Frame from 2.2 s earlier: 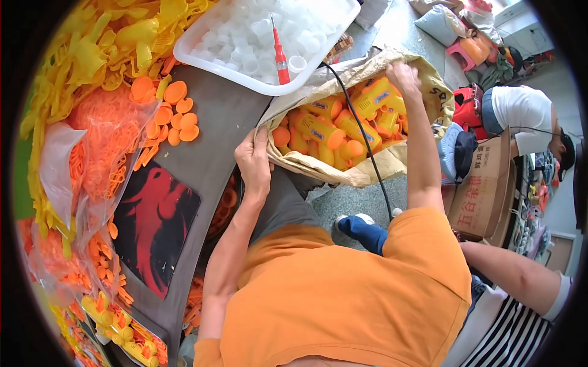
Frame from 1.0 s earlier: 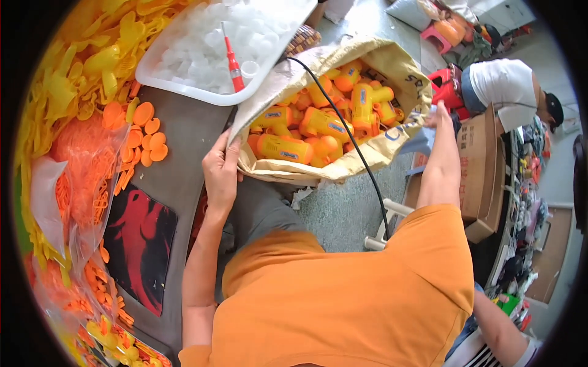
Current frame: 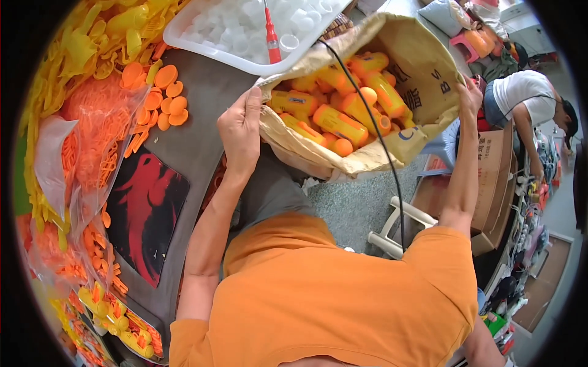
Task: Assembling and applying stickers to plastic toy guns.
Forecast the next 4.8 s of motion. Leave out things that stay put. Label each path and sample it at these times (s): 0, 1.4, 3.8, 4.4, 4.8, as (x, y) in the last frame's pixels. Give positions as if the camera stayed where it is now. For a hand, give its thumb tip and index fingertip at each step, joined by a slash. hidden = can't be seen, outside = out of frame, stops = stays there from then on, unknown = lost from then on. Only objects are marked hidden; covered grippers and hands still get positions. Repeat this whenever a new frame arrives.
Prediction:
woven sack of toy guns: (358, 99) (213, 245) stops
yellow toy gun: hidden (96, 320) (109, 274) (108, 260) (109, 258)
orange nozzle ring: hidden hidden (139, 167) (155, 190) (148, 180)
left hand: (252, 86)/(260, 87) (116, 321)/(114, 319) (137, 256)/(107, 252) (134, 244)/(106, 235) (134, 240)/(104, 229)
right hand: (459, 83)/(460, 73) (149, 174)/(148, 171) (147, 174)/(130, 157) (167, 201)/(138, 185) (152, 189)/(137, 167)

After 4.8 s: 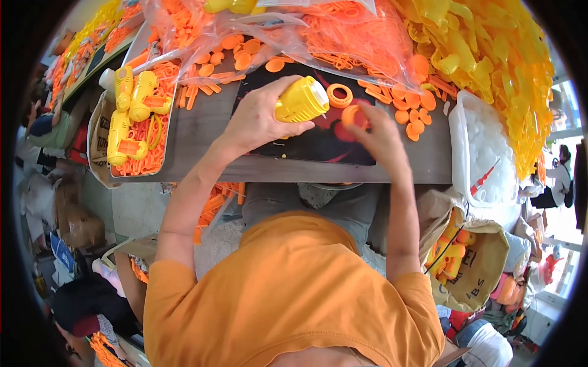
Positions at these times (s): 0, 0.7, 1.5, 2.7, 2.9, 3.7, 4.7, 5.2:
yellow toy gun: (300, 101) (340, 102) (336, 144) (298, 81) (309, 78) (322, 102) (328, 120) (330, 132)
orange nozzle ring: (355, 117) (360, 97) (356, 155) (287, 49) (302, 52) hidden hidden hidden
large orange dome cap: hidden hidden hidden hidden hidden hidden (395, 87) (351, 128)
left hand: (310, 124)/(303, 78) (342, 126)/(345, 86) (331, 168)/(363, 127) (271, 65)/(291, 56) (328, 89)/(298, 53) (308, 126)/(322, 83) (330, 144)/(320, 104) (341, 154)/(343, 104)
right hand: (350, 125)/(360, 101) (367, 103)/(360, 80) (354, 106)/(327, 114) (332, 106)/(334, 93) (326, 114)/(329, 106) (326, 123)/(334, 90) (406, 70)/(393, 71) (358, 101)/(350, 101)

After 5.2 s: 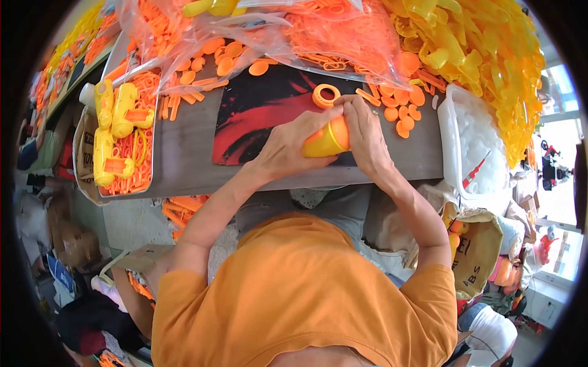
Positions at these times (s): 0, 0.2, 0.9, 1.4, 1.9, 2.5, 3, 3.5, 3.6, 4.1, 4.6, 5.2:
yellow toy gun: (322, 140) (330, 152) (307, 141) (310, 125) (324, 140) (311, 155) (236, 142) (232, 139) (242, 133) (299, 129) (318, 129) (310, 122)
orange nozzle ring: hidden hidden hidden hidden hidden hidden (211, 114) (206, 107) (207, 95) (288, 84) (316, 90) (305, 98)
large orange dome cap: (341, 132) (349, 154) (304, 132) (302, 106) (321, 119) (326, 162) (241, 171) (241, 170) (251, 170) hidden hidden hidden
small orange handle cap: hidden hidden (389, 100) (360, 123) (374, 145) (315, 141) (278, 141) (280, 143) (296, 140) (348, 154) (352, 167) (325, 180)
thin orange ring: hidden hidden hidden hidden hidden hidden hidden (320, 46) (314, 77) (362, 101) hidden hidden
left hand: (332, 159)/(332, 109) (330, 170)/(340, 129) (311, 164)/(298, 118) (315, 141)/(294, 93) (325, 154)/(315, 104) (318, 179)/(326, 132) (208, 133)/(218, 114) (212, 129)/(209, 105) (223, 123)/(226, 95) (306, 119)/(283, 83) (322, 123)/(306, 78) (328, 121)/(304, 81)
right hand: (347, 105)/(339, 103) (333, 111)/(324, 116) (382, 104)/(386, 94) (367, 110)/(350, 109) (371, 97)/(332, 92) (343, 126)/(339, 143) (327, 23)/(329, 19) (311, 57)/(317, 54) (315, 88)/(321, 79) (360, 113)/(363, 85) (333, 129)/(339, 100) (322, 124)/(320, 101)

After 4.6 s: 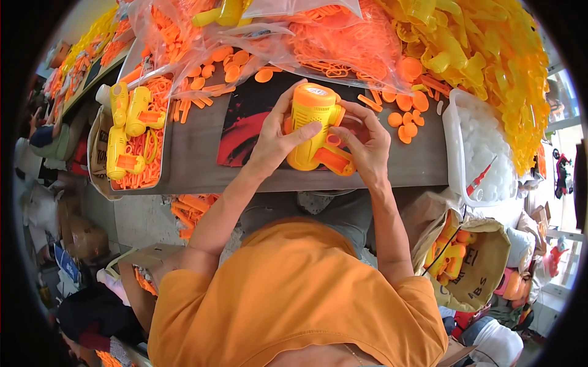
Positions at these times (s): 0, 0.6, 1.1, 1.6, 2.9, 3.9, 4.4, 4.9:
yellow toy gun: (312, 131) (306, 124) (284, 138) (296, 140) (329, 135) (327, 129) (327, 129) (316, 128)
orange nozzle ring: (314, 95) (304, 102) (314, 122) (337, 133) (358, 132) (351, 126) (351, 126) (353, 120)
small orange handle cap: (349, 170) (323, 182) (272, 184) (279, 180) (300, 178) hidden hidden (294, 170)
blue label sticker: hidden hidden hidden hidden hidden (384, 155) (338, 130) (347, 126)
left hand: (319, 126)/(305, 84) (326, 125)/(303, 86) (316, 148)/(316, 95) (284, 150)/(286, 120) (306, 131)/(308, 118) (336, 144)/(335, 117) (328, 124)/(327, 113) (306, 130)/(304, 116)
right hand: (332, 132)/(338, 104) (321, 128)/(321, 106) (347, 83)/(345, 80) (352, 73)/(352, 71) (435, 115)/(438, 108) (395, 166)/(392, 167) (346, 138)/(352, 142) (360, 128)/(363, 131)

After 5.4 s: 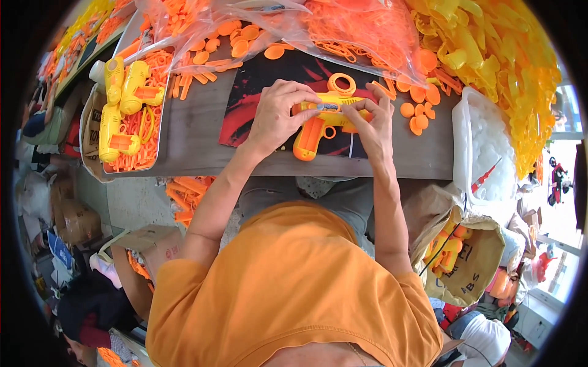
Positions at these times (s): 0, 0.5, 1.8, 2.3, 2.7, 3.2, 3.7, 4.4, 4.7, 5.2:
yellow toy gun: (328, 113) (324, 113) (326, 113) (327, 114) (323, 117) (313, 116) (324, 114) (313, 115) (322, 114) (318, 118)
large orange dome cap: hidden hidden hidden hidden (298, 114) (338, 109) (350, 110) stops
small orange handle cap: (304, 156) (303, 156) (304, 156) (305, 157) (304, 161) (340, 157) (346, 154) stops
left hand: (315, 113)/(316, 101) (315, 114)/(317, 100) (308, 120)/(319, 110) (308, 122)/(320, 110) (296, 110)/(300, 91) (309, 131)/(318, 89) (319, 101)/(323, 86) (318, 107)/(318, 92) (318, 113)/(317, 94) (258, 12)/(263, 7)
right hand: (344, 110)/(351, 110) (345, 116)/(338, 100) (335, 106)/(333, 90) (334, 106)/(331, 90) (333, 134)/(329, 94) (351, 59)/(354, 54) (375, 60)/(375, 53) (326, 104)/(331, 101) (378, 107)/(380, 107) (381, 109)/(383, 109)

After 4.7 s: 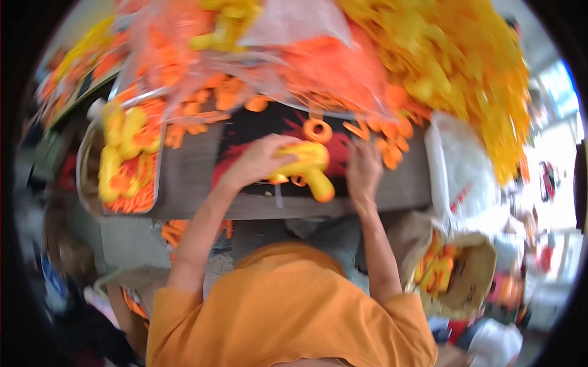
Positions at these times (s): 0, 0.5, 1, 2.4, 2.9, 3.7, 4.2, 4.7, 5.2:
yellow toy gun: (301, 161) (297, 164) (297, 164) (297, 164) (297, 164) (297, 164) (297, 164) (297, 164) (288, 162)
bunch of blue stickers: hidden hidden hidden hidden hidden (394, 121) (417, 164) (409, 158) (397, 161)
left hand: (297, 160)/(296, 142) (240, 66)/(244, 60) (254, 62)/(255, 58) (267, 68)/(265, 63) (261, 82)/(264, 65) (382, 118)/(389, 110) (414, 138)/(420, 125) (280, 147)/(286, 136) (257, 166)/(258, 149)
right hand: (352, 148)/(354, 148) (355, 149)/(357, 149) (353, 152)/(355, 150) (350, 150)/(352, 149) (351, 152)/(353, 151) (355, 133)/(384, 125) (388, 180)/(391, 174) (417, 166)/(421, 165) (406, 163)/(412, 160)

